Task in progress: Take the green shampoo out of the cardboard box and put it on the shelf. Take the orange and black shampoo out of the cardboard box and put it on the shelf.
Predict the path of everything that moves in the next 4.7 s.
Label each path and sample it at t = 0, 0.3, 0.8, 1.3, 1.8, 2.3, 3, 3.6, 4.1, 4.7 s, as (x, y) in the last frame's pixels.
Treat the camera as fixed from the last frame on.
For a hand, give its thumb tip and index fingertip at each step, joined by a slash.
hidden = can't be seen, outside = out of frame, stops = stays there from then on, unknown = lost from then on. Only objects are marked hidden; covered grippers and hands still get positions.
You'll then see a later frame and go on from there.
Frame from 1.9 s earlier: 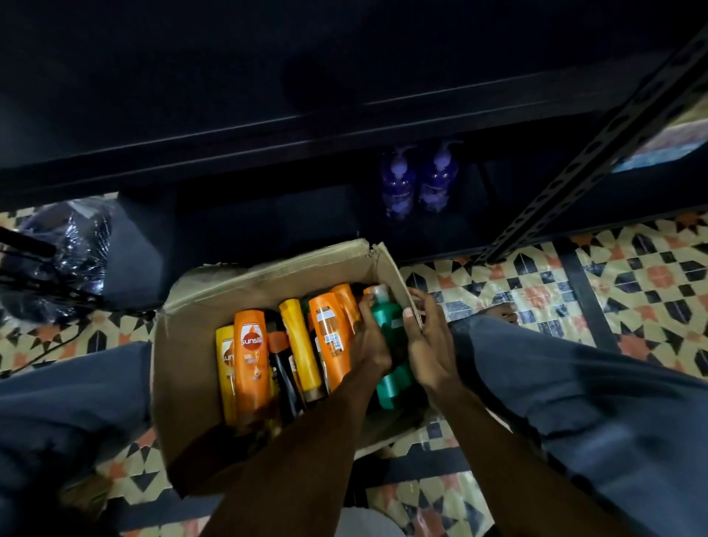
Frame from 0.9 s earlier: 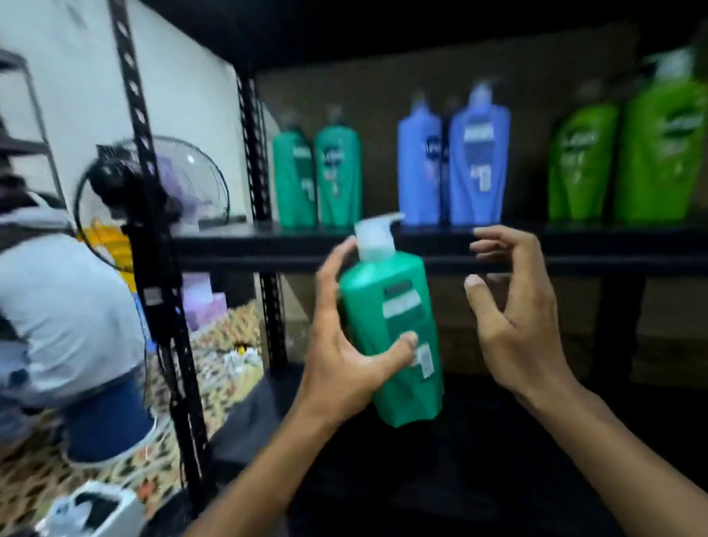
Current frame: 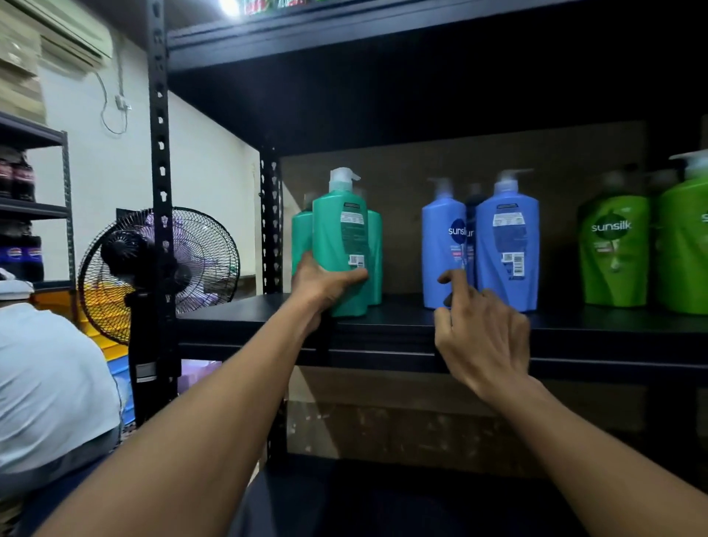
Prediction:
green pump shampoo bottle: (341, 249) (329, 251) (327, 251) (321, 251) (323, 249) (322, 250) (322, 250) (318, 258) stops
left hand: (371, 275)/(336, 260) (368, 276)/(315, 268) (352, 290)/(301, 267) (345, 293)/(302, 265) (344, 304)/(298, 266) (338, 300)/(298, 245) (339, 297)/(296, 240) (383, 488)/(345, 430) outside outside
right hand: (446, 301)/(447, 278) (446, 303)/(448, 307) (448, 302)/(452, 307) (446, 301)/(451, 305) (447, 302)/(453, 306) (448, 301)/(452, 305) (447, 303)/(450, 307) (507, 532)/(499, 472) outside outside

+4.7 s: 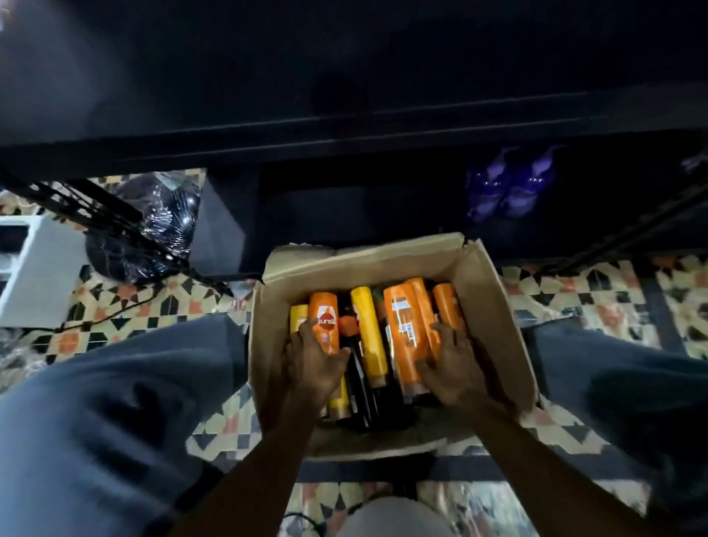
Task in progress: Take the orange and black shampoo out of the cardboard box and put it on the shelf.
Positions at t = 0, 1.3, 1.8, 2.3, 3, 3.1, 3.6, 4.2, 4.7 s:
orange Sunsilk bottle: (324, 343) (367, 305) outside outside outside outside outside stops
orange Sunsilk bottle: (407, 338) (510, 282) outside outside outside outside outside stops
left hand: (352, 348)/(314, 319) (412, 333)/(360, 268) outside outside outside outside outside (410, 303)/(405, 263) (351, 377)/(341, 350)
right hand: (414, 358)/(434, 322) (456, 282)/(479, 255) outside outside outside outside outside (498, 321)/(541, 267) (446, 363)/(469, 321)

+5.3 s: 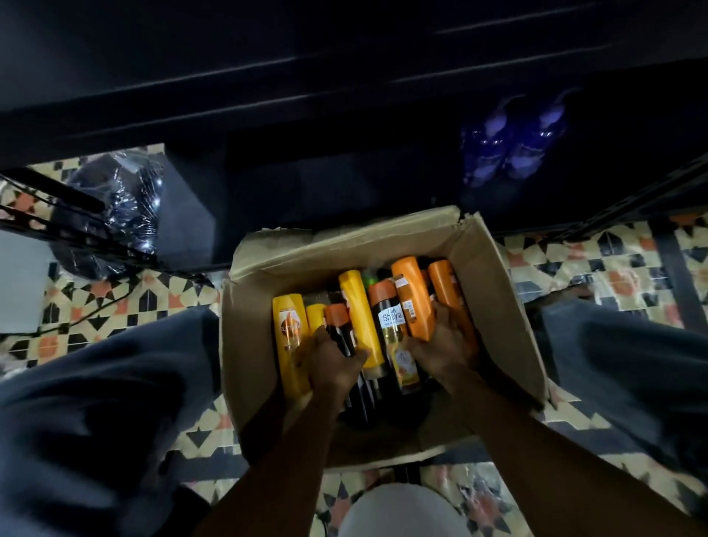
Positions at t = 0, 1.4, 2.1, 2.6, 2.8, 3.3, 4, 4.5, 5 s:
orange Sunsilk bottle: (415, 304) (484, 279) outside outside outside outside outside outside outside
black shampoo bottle with orange cap: (347, 357) (344, 361) outside outside outside outside outside outside outside
left hand: (367, 349)/(321, 328) (376, 348)/(345, 291) unknown
right hand: (405, 341)/(435, 301) (453, 326)/(463, 293) unknown

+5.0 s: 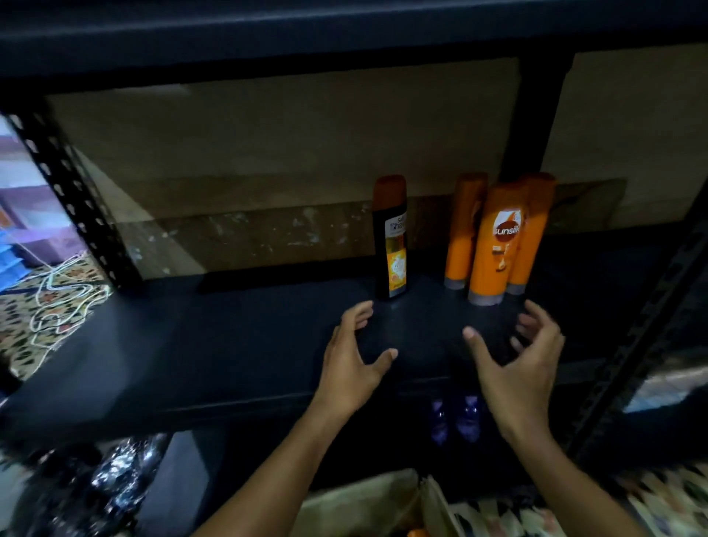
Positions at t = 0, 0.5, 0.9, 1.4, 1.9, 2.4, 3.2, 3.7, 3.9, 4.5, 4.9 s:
black shampoo bottle with orange cap: outside outside outside outside outside outside (451, 326) (415, 264) (415, 254) (420, 245) (424, 245)
yellow Sunsilk bottle: outside outside outside outside outside outside (305, 350) (305, 292) (310, 281) (313, 273) (314, 273)
left hand: (397, 354)/(372, 305) outside outside unknown
right hand: (470, 332)/(525, 305) outside outside outside outside outside (400, 351)/(435, 317) (383, 297)/(430, 271) (387, 290)/(430, 266) (392, 277)/(437, 261) (395, 287)/(453, 272)

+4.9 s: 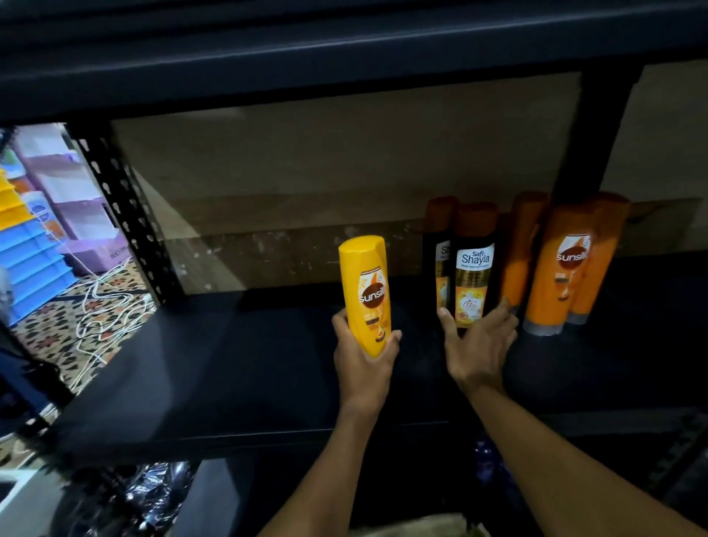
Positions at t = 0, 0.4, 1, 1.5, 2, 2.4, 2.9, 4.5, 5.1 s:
yellow Sunsilk bottle: (366, 298) (351, 304) (360, 264) (363, 265) (360, 266) (360, 252) stops
left hand: (400, 332)/(360, 308) (384, 339)/(348, 326) (387, 299)/(357, 297) (392, 305)/(358, 293) (393, 309)/(351, 292) (393, 391)/(348, 340) outside outside outside
right hand: (444, 312)/(508, 298) (425, 361)/(434, 342) (424, 364)/(416, 346) (424, 366)/(418, 346) (424, 363)/(418, 345) (425, 384)/(431, 348) outside outside outside

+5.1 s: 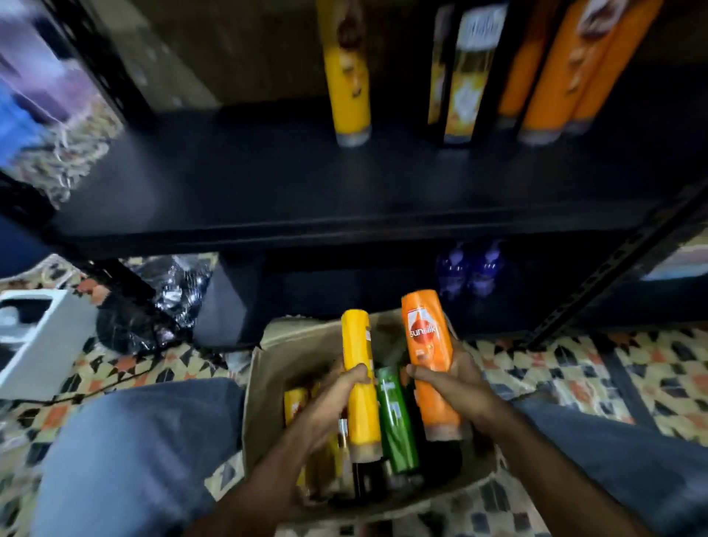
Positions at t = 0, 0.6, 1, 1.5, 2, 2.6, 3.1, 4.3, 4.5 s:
yellow Sunsilk bottle: (361, 383) (343, 123) (358, 106) (359, 99) (357, 100) (359, 97) (325, 86) (317, 71) (318, 76)
orange Sunsilk bottle: (431, 363) (505, 123) (497, 108) (635, 71) (639, 66) (633, 60) (631, 61) (629, 60) (625, 68)
left hand: (376, 386)/(369, 377) (409, 145)/(353, 91) (407, 139)/(351, 93) (395, 164)/(357, 129) (397, 164)/(354, 125) (399, 151)/(351, 126) (363, 138)/(317, 126) (361, 130)/(314, 116) (351, 156)/(293, 123)
right hand: (406, 373)/(423, 347) (456, 129)/(516, 81) (452, 125)/(523, 75) (581, 96)/(647, 71) (576, 113)/(648, 86) (568, 111)/(630, 90) (565, 119)/(627, 98) (550, 123)/(640, 97) (555, 140)/(665, 106)

